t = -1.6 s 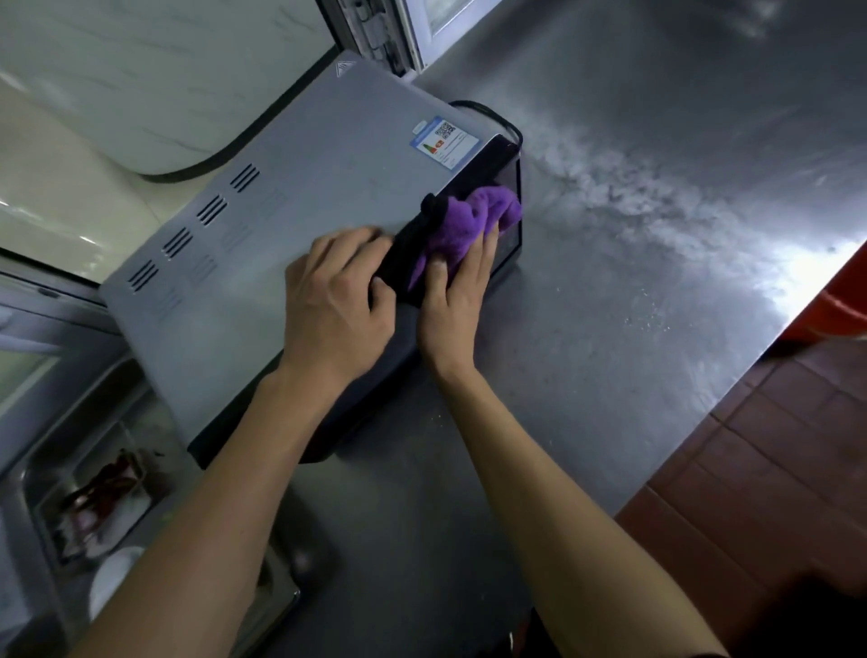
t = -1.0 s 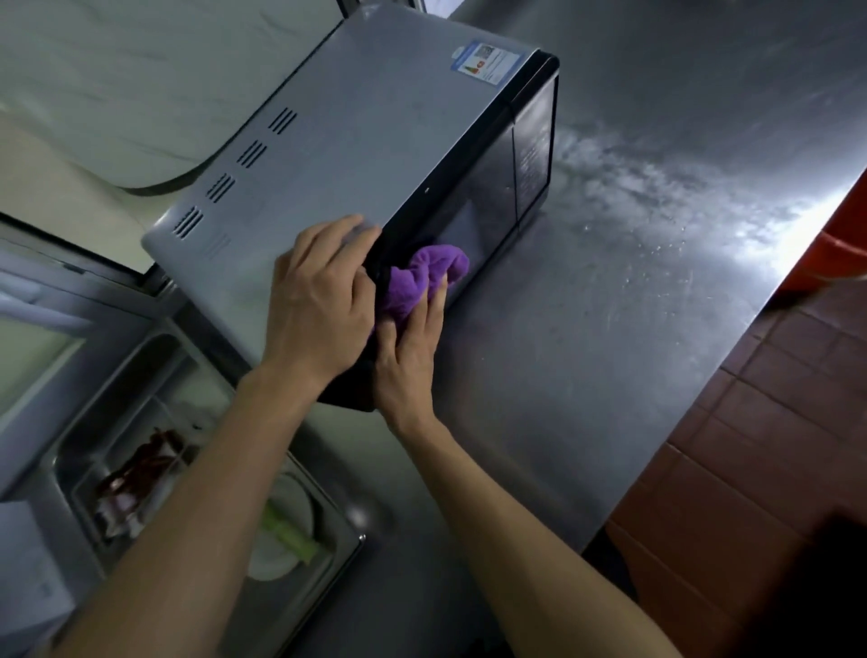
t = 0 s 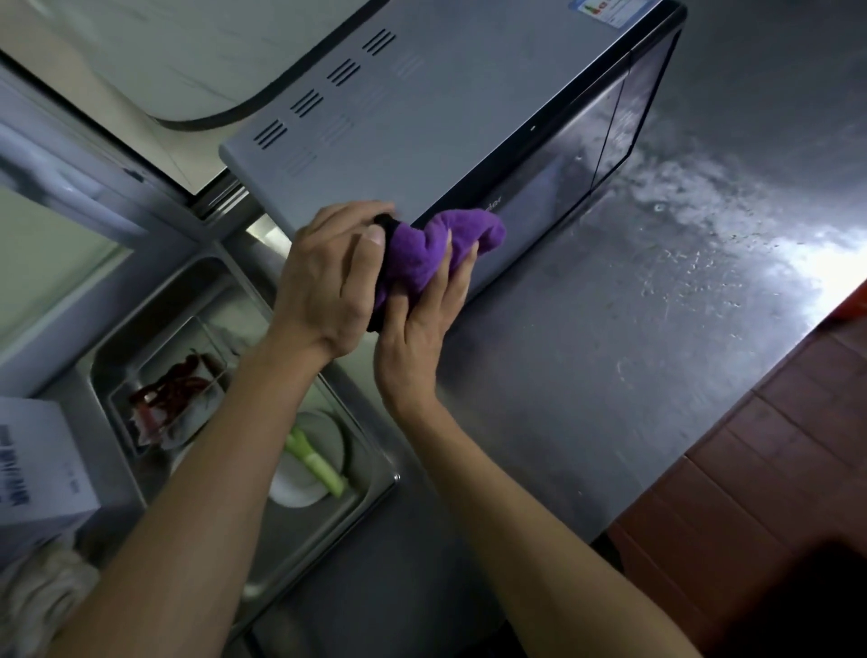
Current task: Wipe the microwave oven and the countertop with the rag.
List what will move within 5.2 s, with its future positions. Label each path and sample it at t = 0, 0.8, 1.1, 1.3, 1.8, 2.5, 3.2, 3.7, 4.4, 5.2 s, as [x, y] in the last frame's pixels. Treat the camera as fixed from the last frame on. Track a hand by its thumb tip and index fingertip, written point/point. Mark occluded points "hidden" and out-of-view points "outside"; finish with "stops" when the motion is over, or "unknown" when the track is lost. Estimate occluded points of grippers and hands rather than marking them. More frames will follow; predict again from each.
purple rag with black trim: [436, 246] [487, 245] [560, 171] [607, 121] [604, 134] [475, 295] [621, 124] [633, 134] [572, 178] [507, 319]
left hand: [366, 226]/[392, 224] [442, 218]/[439, 187] [522, 152]/[509, 135] [557, 115]/[540, 105] [548, 131]/[547, 96] [480, 245]/[482, 206] [579, 157]/[572, 122] [601, 129]/[594, 85] [536, 213]/[533, 155] [466, 404]/[448, 363]
right hand: [402, 283]/[449, 234] [447, 274]/[493, 238] [526, 192]/[568, 171] [578, 139]/[620, 127] [567, 154]/[609, 138] [428, 315]/[471, 284] [590, 144]/[622, 133] [614, 147]/[638, 146] [543, 205]/[572, 177] [515, 345]/[516, 301]

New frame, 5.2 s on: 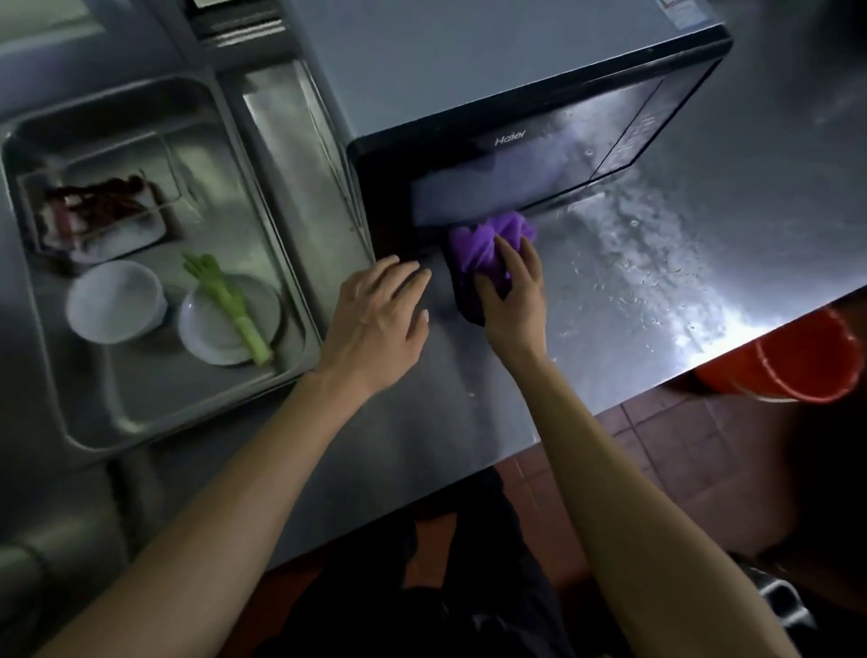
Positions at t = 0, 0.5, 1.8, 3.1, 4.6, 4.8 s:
purple rag with black trim: [484, 252] [458, 299] [457, 274] [628, 241] [439, 358] [479, 349]
left hand: [422, 307]/[419, 267] [443, 334]/[431, 307] [463, 298]/[442, 270] [639, 268]/[621, 237] [452, 395]/[427, 363] [493, 385]/[470, 355]
right hand: [481, 278]/[497, 240] [483, 307]/[472, 282] [474, 283]/[465, 253] [651, 255]/[637, 229] [462, 380]/[440, 345] [503, 368]/[482, 334]

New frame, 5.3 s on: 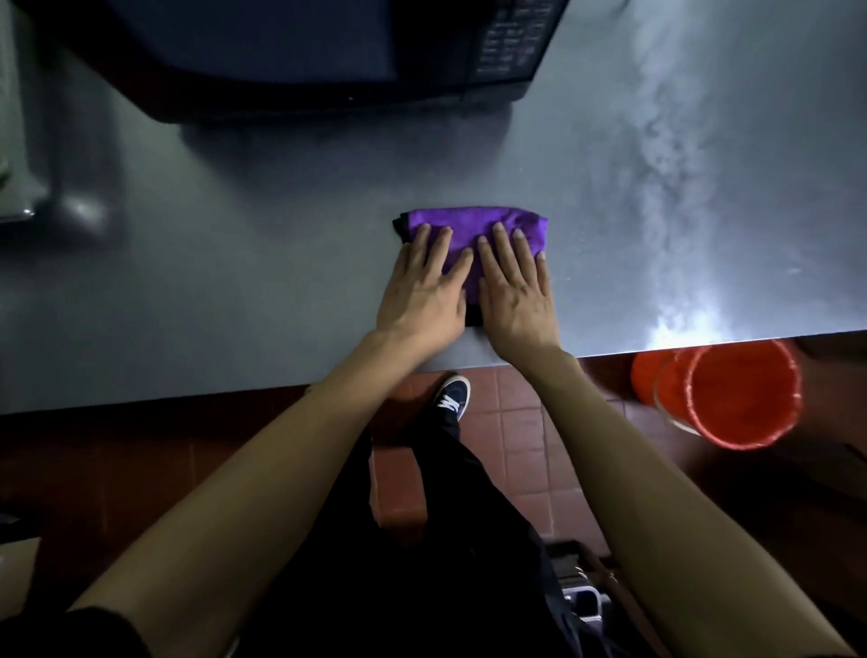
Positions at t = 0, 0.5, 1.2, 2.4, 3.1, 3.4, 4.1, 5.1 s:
purple rag with black trim: [473, 252] [419, 298] [194, 332] [540, 230] [525, 126] [479, 140] [324, 153] [270, 218]
left hand: [458, 292]/[463, 247] [400, 346]/[403, 302] [189, 375]/[180, 325] [521, 270]/[529, 217] [530, 175]/[512, 119] [479, 174]/[462, 125] [307, 183]/[304, 137] [265, 261]/[252, 222]
right hand: [486, 283]/[487, 243] [427, 332]/[429, 290] [208, 360]/[203, 311] [549, 265]/[553, 213] [526, 169]/[528, 105] [476, 175]/[481, 115] [328, 191]/[327, 130] [286, 253]/[286, 207]

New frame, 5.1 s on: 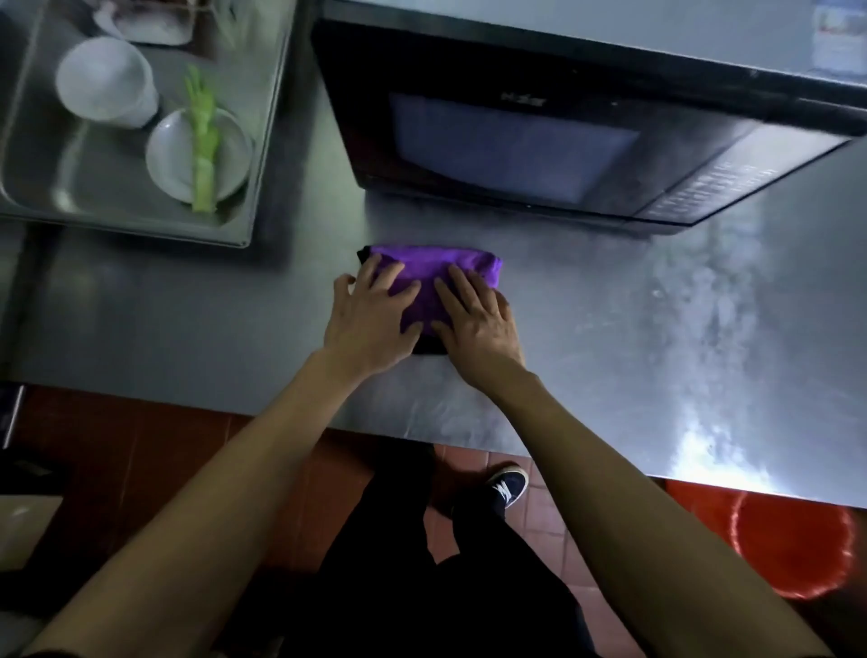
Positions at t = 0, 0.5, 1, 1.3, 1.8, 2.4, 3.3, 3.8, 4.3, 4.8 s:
purple rag with black trim: [429, 288] [529, 362] [524, 365] [550, 384] [744, 399] outside outside outside outside outside
left hand: [416, 323]/[410, 285] [544, 405]/[543, 358] [536, 376]/[525, 328] [561, 361]/[568, 348] [837, 398]/[857, 385] outside outside outside outside outside
right hand: [436, 321]/[444, 280] [592, 421]/[600, 385] [587, 386]/[604, 345] [645, 387]/[638, 373] outside outside outside outside outside outside

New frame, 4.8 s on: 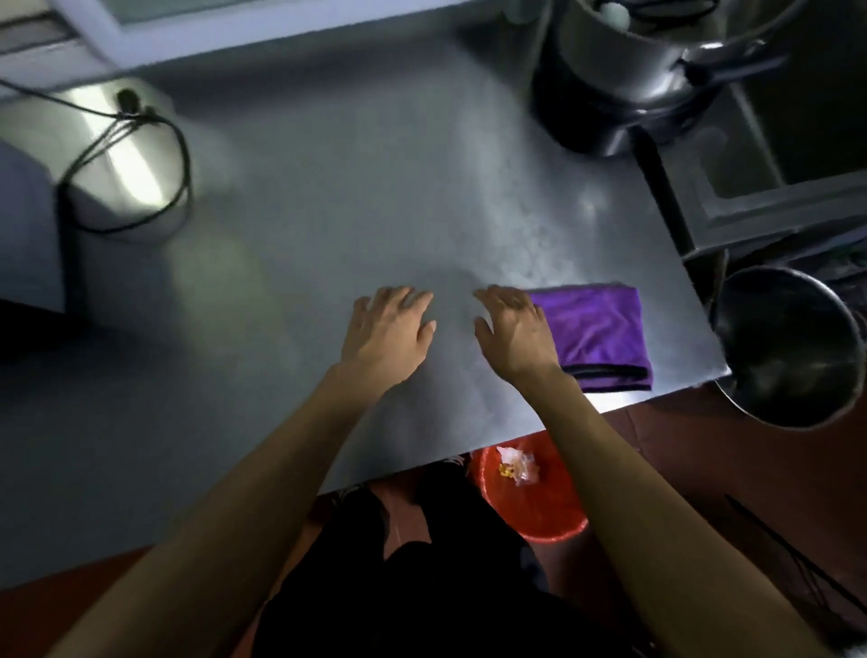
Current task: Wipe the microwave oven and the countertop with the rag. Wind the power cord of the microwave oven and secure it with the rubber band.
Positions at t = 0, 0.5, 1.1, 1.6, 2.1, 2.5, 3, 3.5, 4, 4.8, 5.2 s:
black power cord with plug: [146, 218] [146, 218] [146, 218] [146, 218] [146, 218] [152, 230] [171, 251] [115, 219] outside outside outside
left hand: [428, 319]/[424, 291] [152, 368]/[144, 333] [71, 294]/[68, 263] [95, 200]/[95, 187] [88, 136]/[93, 135] [101, 130]/[101, 126] [108, 142]/[114, 148] [51, 106]/[55, 105] outside outside outside
right hand: [483, 320]/[481, 294] [233, 347]/[232, 317] [140, 283]/[143, 252] [144, 207]/[145, 184] [148, 157]/[148, 146] [147, 147]/[144, 140] [148, 143]/[145, 134] [106, 138]/[111, 122] outside outside outside

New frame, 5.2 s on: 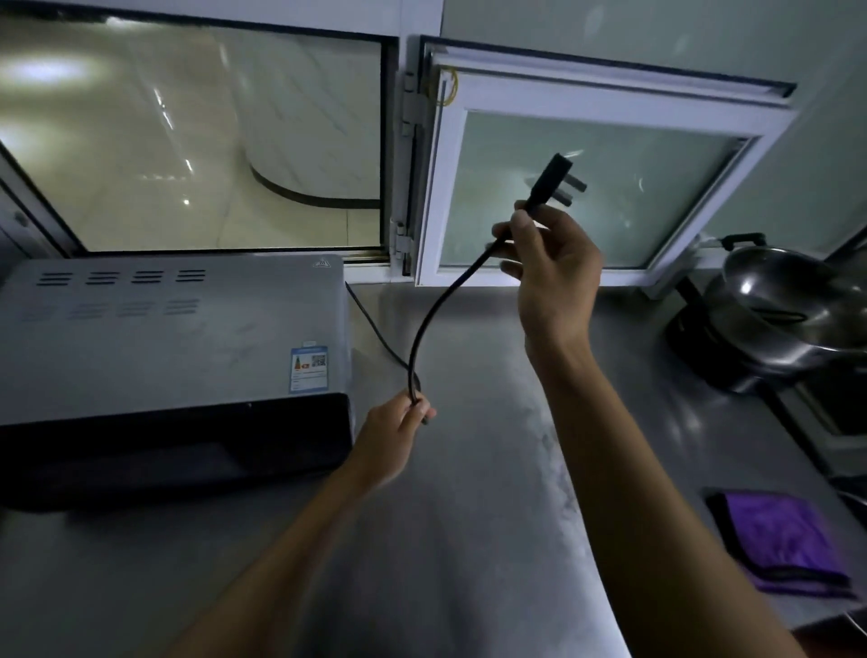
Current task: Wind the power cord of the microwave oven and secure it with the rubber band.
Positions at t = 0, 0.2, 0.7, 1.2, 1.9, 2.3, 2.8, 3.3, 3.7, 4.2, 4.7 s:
black power cord with plug: [413, 364] [406, 356] [453, 326] [513, 301] [492, 323] [454, 317] [454, 294] [439, 328] [479, 232] [460, 224] [427, 255]
left hand: [420, 404]/[428, 417] [419, 382]/[429, 401] [444, 349]/[448, 353] [490, 313]/[494, 319] [475, 342]/[480, 345] [434, 336]/[432, 330] [431, 308]/[438, 293] [423, 342]/[426, 338] [430, 244]/[441, 230] [397, 234]/[418, 219] [398, 205]/[403, 193]
right hand: [522, 215]/[513, 211] [540, 245]/[525, 254] [515, 310]/[506, 306] [506, 327]/[523, 294] [527, 297]/[518, 298] [534, 299]/[522, 292] [478, 303]/[489, 271] [485, 301]/[484, 295] [447, 305]/[481, 266] [405, 327]/[436, 283] [394, 316]/[403, 317]

